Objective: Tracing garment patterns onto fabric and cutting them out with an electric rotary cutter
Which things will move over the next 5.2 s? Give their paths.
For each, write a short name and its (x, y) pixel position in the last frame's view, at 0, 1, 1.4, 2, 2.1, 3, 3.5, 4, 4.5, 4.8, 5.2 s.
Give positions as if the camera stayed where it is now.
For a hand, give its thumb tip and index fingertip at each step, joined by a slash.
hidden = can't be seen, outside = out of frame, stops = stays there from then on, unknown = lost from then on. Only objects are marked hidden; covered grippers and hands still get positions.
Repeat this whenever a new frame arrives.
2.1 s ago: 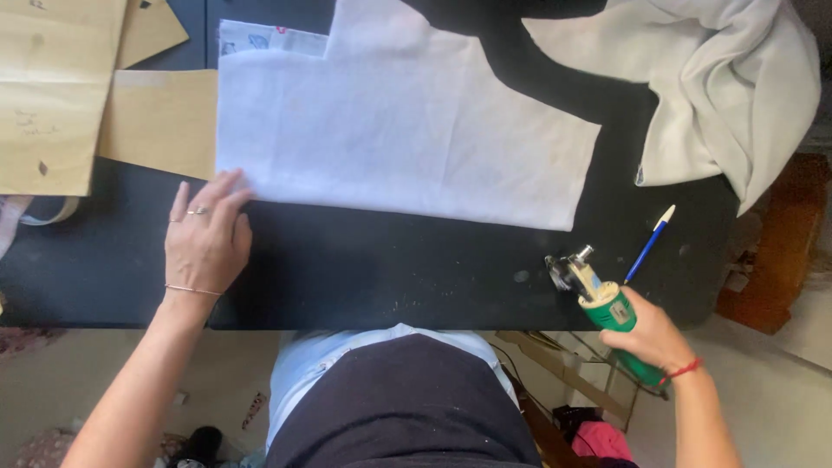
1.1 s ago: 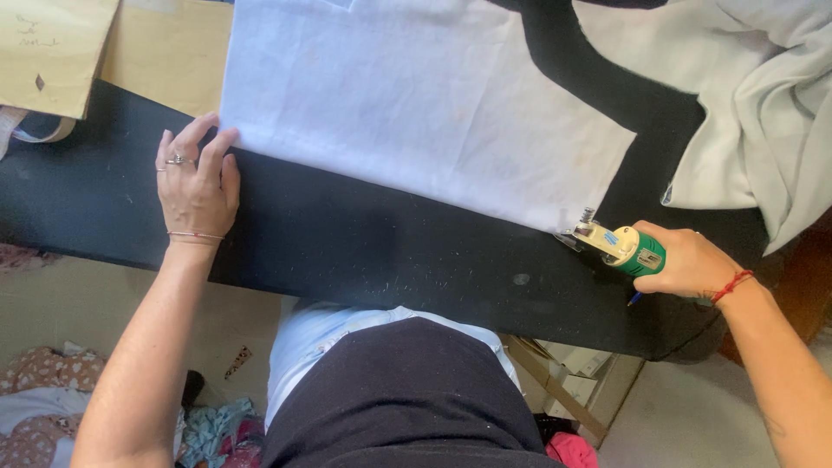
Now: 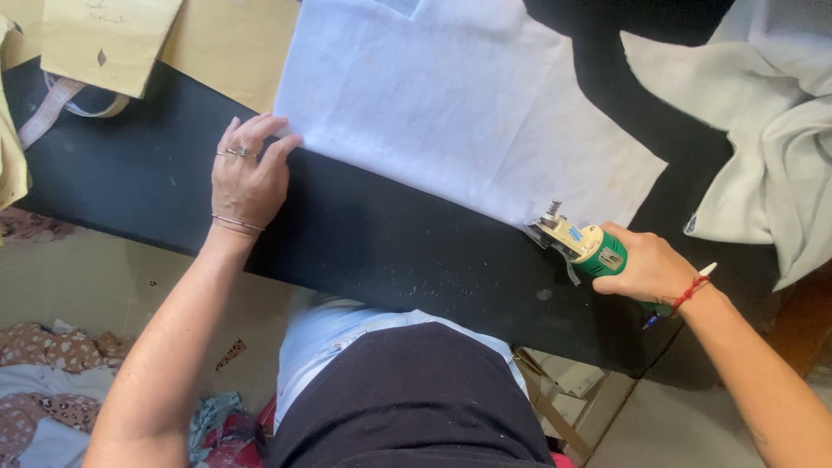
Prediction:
green electric rotary cutter: (594, 250) (501, 199) (455, 173) (386, 140) (382, 139) (348, 130) (431, 187) (490, 175) (410, 247) (483, 327) (557, 449)
white fabric garment piece: (462, 117) (462, 117) (462, 117) (462, 117) (462, 117) (462, 117) (462, 117) (462, 117) (462, 117) (462, 117) (479, 126)
long white fabric strip: hidden hidden hidden hidden hidden (285, 142) outside outside hidden hidden hidden
left hand: (275, 142)/(297, 141) (274, 145)/(288, 138) (273, 143)/(282, 135) (261, 143)/(268, 142) (258, 142)/(266, 143) (237, 145)/(247, 142) outside outside outside (365, 259)/(378, 255) (548, 258)/(551, 242)
right hand: (600, 286)/(596, 235) (492, 237)/(505, 195) (445, 213)/(461, 170) (379, 182)/(392, 138) (374, 180)/(387, 135) (322, 184)/(321, 141) (414, 218)/(404, 200) (487, 196)/(473, 173) (387, 273)/(407, 237) (444, 337)/(458, 315) (531, 439)/(538, 428)

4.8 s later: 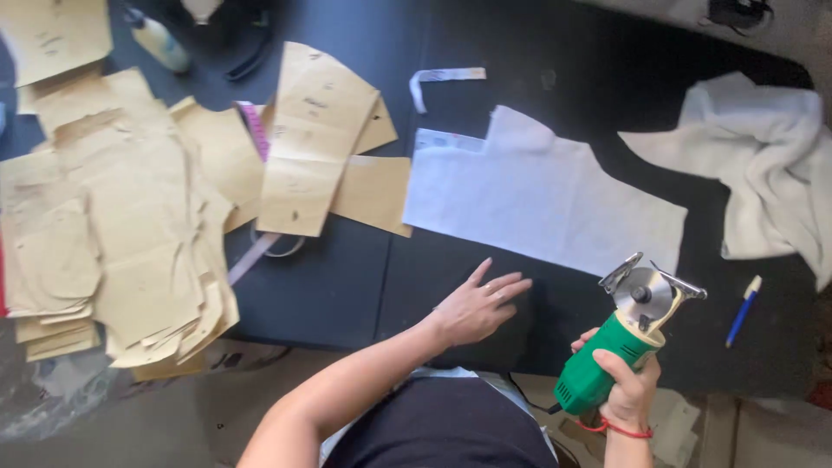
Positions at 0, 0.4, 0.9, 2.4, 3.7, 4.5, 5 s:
green electric rotary cutter: (625, 338) (707, 456) (690, 403) (614, 346) (568, 267) (551, 220) (539, 187)
white fabric garment piece: (543, 202) (552, 207) (552, 270) (501, 262) stops
left hand: (501, 316)/(509, 311) (634, 291)/(629, 279) (523, 351)/(560, 357) (568, 323)/(528, 255) (566, 320)/(531, 255) (563, 323)/(570, 284) (561, 322)/(571, 278)
right hand: (598, 353)/(599, 337) (692, 451)/(692, 442) (688, 413)/(692, 397) (613, 366)/(619, 342) (559, 279)/(571, 265) (535, 230)/(551, 220) (520, 192)/(538, 185)

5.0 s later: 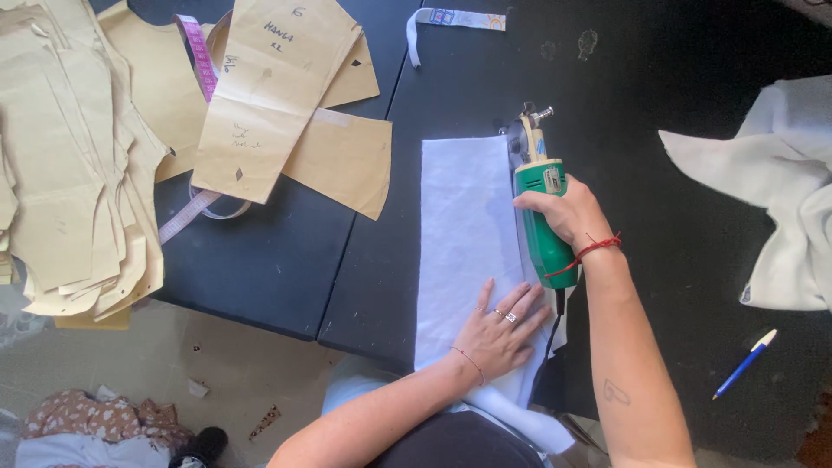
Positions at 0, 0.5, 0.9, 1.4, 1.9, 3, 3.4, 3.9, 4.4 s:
green electric rotary cutter: (542, 190) (620, 202) (677, 316) (679, 329) stops
white fabric offcut with printed edge: hidden (547, 255) (547, 255) (546, 257) (559, 233) outside outside stops
small printed fabric strip: (449, 18) (449, 18) (465, 25) (583, 269) (536, 207) hidden hidden hidden hidden
blue pen with white cap: (745, 363) (745, 363) (745, 363) (766, 353) (799, 386) (256, 363) (262, 405) outside (290, 453)
roll of tape: (221, 198) (221, 198) (221, 198) (221, 198) (221, 198) (221, 198) (224, 196) (224, 390) (235, 405)
left hand: (529, 350)/(551, 307) (532, 332)/(549, 303) (453, 61)/(427, 14) (542, 243)/(555, 233) (516, 264)/(524, 246) outside (203, 255)/(184, 243) (185, 442)/(188, 439) (193, 456)/(195, 456)
right hand: (512, 199)/(539, 190) (592, 223)/(627, 201) (640, 324)/(709, 313) (744, 348)/(776, 359) (789, 381)/(786, 389) (220, 335)/(226, 330) (210, 368)/(210, 356) (170, 447)/(206, 467) (188, 424)/(208, 460)

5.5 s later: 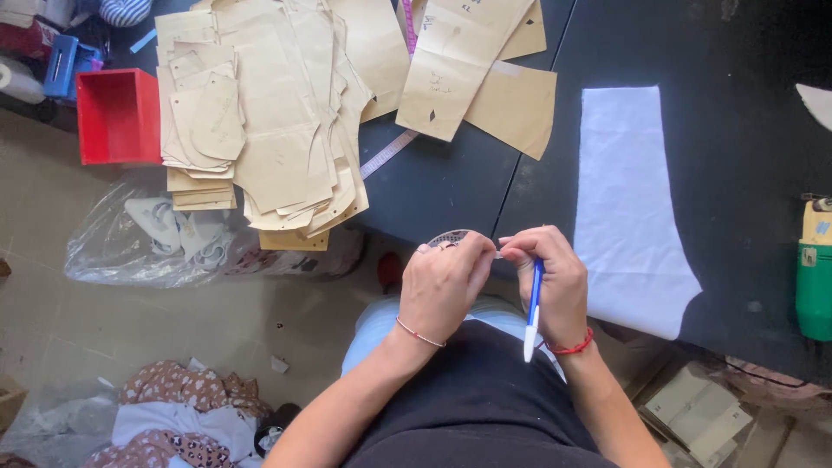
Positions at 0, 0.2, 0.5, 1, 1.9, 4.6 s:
white fabric garment piece: (629, 214) (629, 214) (629, 214) (621, 219) (615, 161) outside
blue pen with white cap: (534, 302) (584, 319) (743, 366) (830, 419) (692, 119) (641, 164)
roll of tape: (450, 250) (438, 216) (424, 176) stops
small tape label: (499, 254) (526, 256) (725, 321) (743, 357) hidden hidden
left hand: (489, 255)/(487, 251) (443, 207)/(444, 205) (455, 194)/(470, 164) (618, 340)/(640, 352) (594, 187)/(577, 151) outside
right hand: (505, 244)/(503, 256) (532, 262)/(526, 273) (710, 336)/(719, 322) (778, 388)/(753, 363) (637, 149)/(632, 146) unknown

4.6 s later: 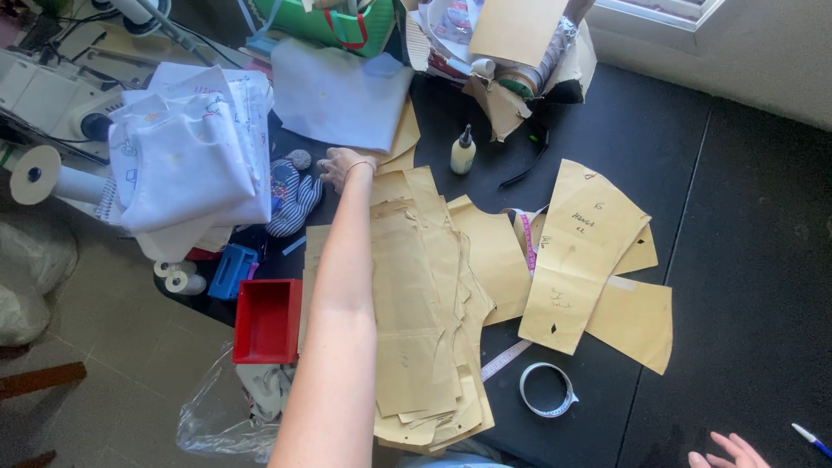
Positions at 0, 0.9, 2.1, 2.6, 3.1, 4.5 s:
green electric rotary cutter: outside outside outside outside (693, 443) (666, 453)
blue pen with white cap: (814, 441) (814, 441) outside outside stops
short brown paper sleeve pattern: (402, 137) (446, 247) (467, 263) stops
left hand: (376, 162)/(336, 155) (434, 288)/(428, 275) unknown

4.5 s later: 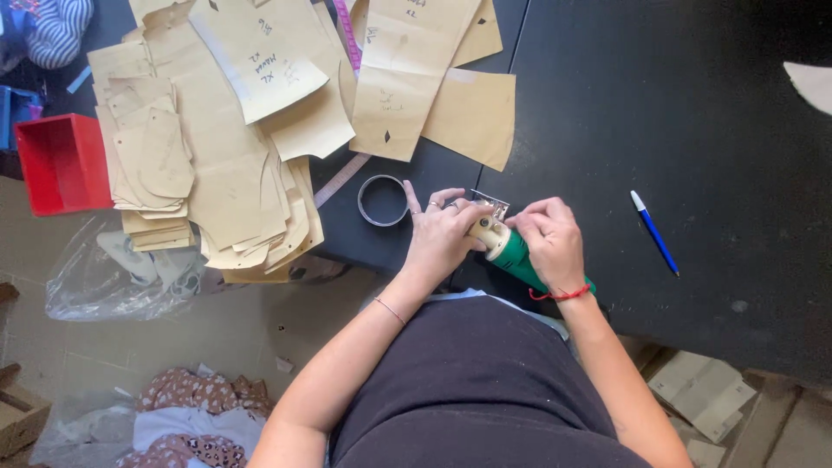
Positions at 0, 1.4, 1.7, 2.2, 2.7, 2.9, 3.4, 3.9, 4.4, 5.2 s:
right hand: (518, 216)/(509, 221) (518, 216)/(508, 225) (519, 216)/(510, 227) (493, 227)/(497, 224) stops

